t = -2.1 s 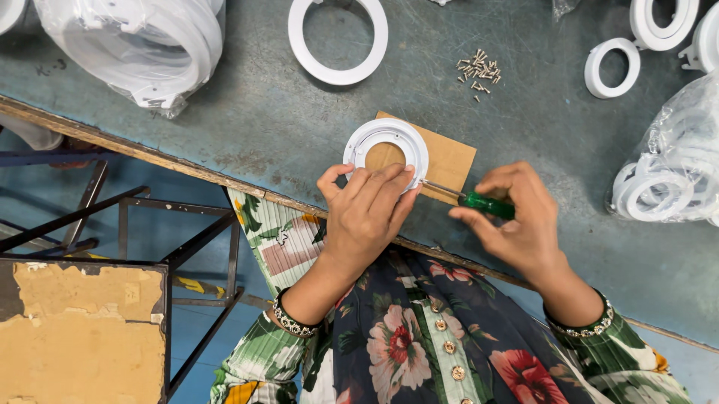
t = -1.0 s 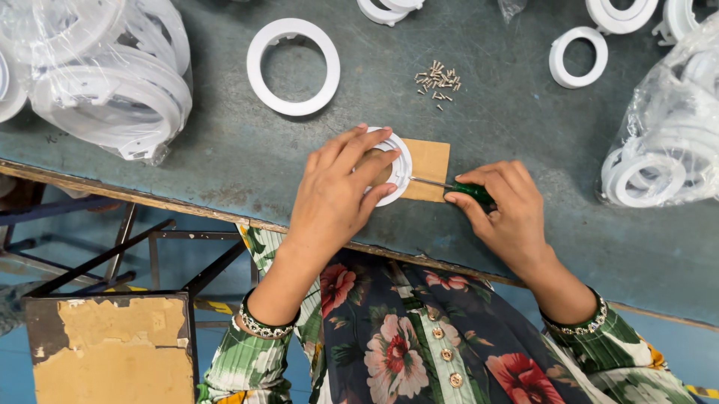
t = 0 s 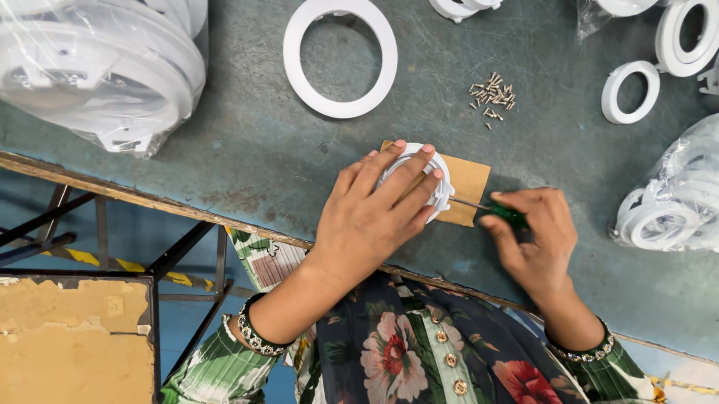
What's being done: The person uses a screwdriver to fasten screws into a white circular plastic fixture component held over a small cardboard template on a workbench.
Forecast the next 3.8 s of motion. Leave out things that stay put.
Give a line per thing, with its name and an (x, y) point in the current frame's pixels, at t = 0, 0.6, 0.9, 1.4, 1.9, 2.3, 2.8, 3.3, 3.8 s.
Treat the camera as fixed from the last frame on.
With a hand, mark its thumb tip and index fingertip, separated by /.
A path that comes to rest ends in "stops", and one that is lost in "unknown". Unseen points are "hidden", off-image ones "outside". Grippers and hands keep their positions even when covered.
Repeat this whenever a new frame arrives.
white circular plastic fixture: (410, 184) (409, 185) (408, 186) (409, 187) (409, 185) (405, 185) (405, 184) (400, 188) (396, 191)
left hand: (427, 206)/(435, 172) (426, 214)/(435, 175) (426, 214)/(435, 176) (428, 215)/(436, 176) (425, 212)/(437, 176) (422, 211)/(436, 175) (424, 210)/(436, 177) (421, 213)/(430, 180) (423, 227)/(418, 194)
right hand: (483, 214)/(500, 199) (482, 218)/(501, 205) (486, 217)/(496, 205) (488, 211)/(498, 199) (484, 214)/(501, 200) (479, 218)/(500, 202) (481, 209)/(490, 199) (481, 211)/(481, 205) (470, 224)/(491, 208)

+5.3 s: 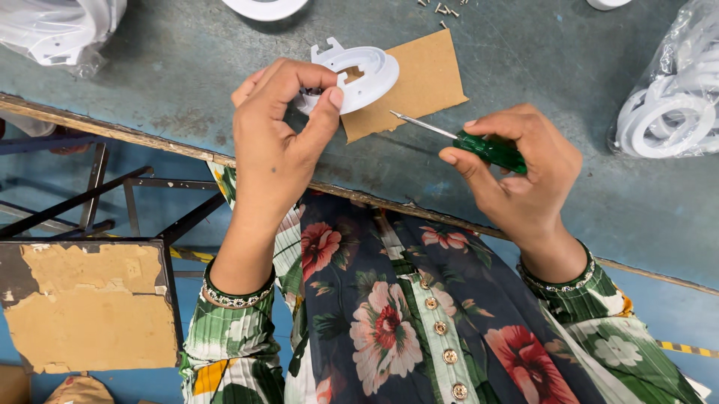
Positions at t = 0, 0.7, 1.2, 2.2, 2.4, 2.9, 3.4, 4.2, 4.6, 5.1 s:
white circular plastic fixture: (352, 80) (357, 83) (360, 85) (370, 86) stops
green-handled screwdriver: (458, 138) (446, 134) (453, 135) (460, 141) (457, 142) (455, 148) (452, 148) (450, 151) (445, 156) (442, 155)
left hand: (340, 92)/(330, 92) (357, 106)/(348, 100) (371, 115)/(361, 104) (396, 129)/(387, 93) (389, 128)/(378, 94) (390, 130)/(386, 95) (394, 130)/(391, 95) stops
right hand: (442, 149)/(476, 132) (432, 144)/(465, 125) (438, 149)/(468, 129) (446, 152)/(473, 138) (446, 153)/(467, 145) (443, 160)/(463, 144) (440, 153)/(459, 140) (443, 156)/(458, 144) (442, 152)/(446, 149) (440, 156)/(443, 146)

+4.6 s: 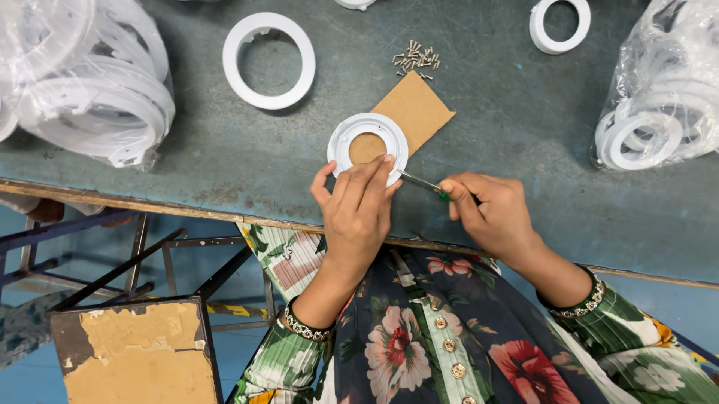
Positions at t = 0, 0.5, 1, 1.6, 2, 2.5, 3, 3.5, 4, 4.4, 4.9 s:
small brown cardboard piece: (400, 123) (400, 123) (400, 123) (394, 106) stops
right hand: (439, 189)/(443, 186) (439, 193)/(440, 184) (436, 198)/(432, 183) (442, 200)/(434, 197) (441, 191)/(437, 185) (437, 204)/(448, 188) (437, 205)/(448, 188) (437, 206)/(445, 191) (439, 194)/(449, 191) (438, 204)/(437, 196) (437, 201)/(431, 195)

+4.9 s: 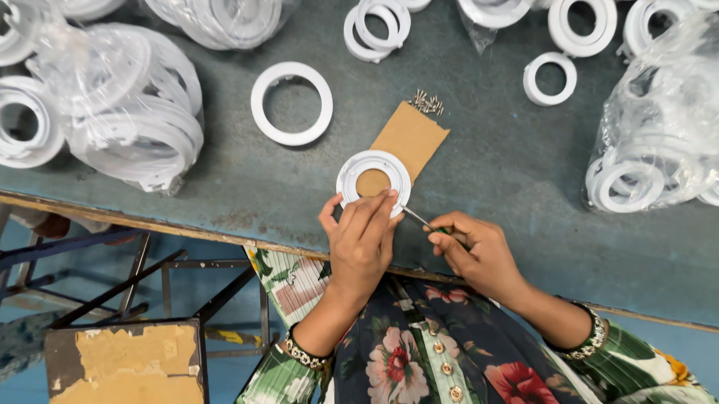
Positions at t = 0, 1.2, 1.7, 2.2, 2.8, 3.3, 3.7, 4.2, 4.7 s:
right hand: (435, 237)/(429, 231) (442, 227)/(442, 212) (438, 236)/(434, 214) (440, 231)/(450, 215) (443, 226)/(440, 218) (442, 227)/(441, 215) (435, 230)/(444, 214) (435, 230)/(444, 214) (439, 222)/(434, 224)

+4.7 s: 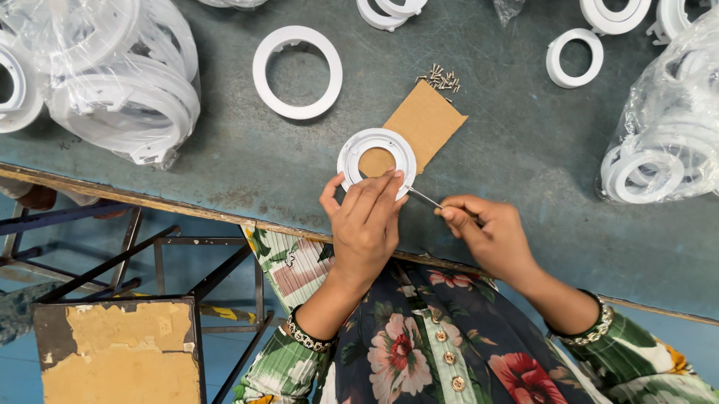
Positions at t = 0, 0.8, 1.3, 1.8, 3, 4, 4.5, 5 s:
green-handled screwdriver: (446, 209) (460, 200) (445, 202) (447, 204) (449, 213) stops
right hand: (446, 211)/(439, 213) (465, 195)/(455, 193) (445, 207)/(446, 197) (440, 211)/(446, 197) (438, 218)/(449, 204) stops

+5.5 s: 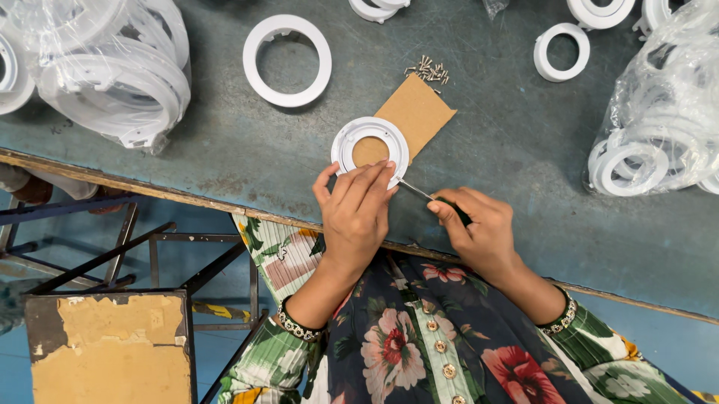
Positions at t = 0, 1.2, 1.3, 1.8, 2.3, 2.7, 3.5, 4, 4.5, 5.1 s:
right hand: (431, 203)/(435, 196) (441, 186)/(431, 208) (443, 184)/(432, 208) (436, 199)/(439, 186) (437, 203)/(448, 184) (437, 196)/(445, 183) (434, 195)/(437, 183) (438, 193)/(439, 189) (439, 190)/(440, 181) (436, 196)/(445, 184)

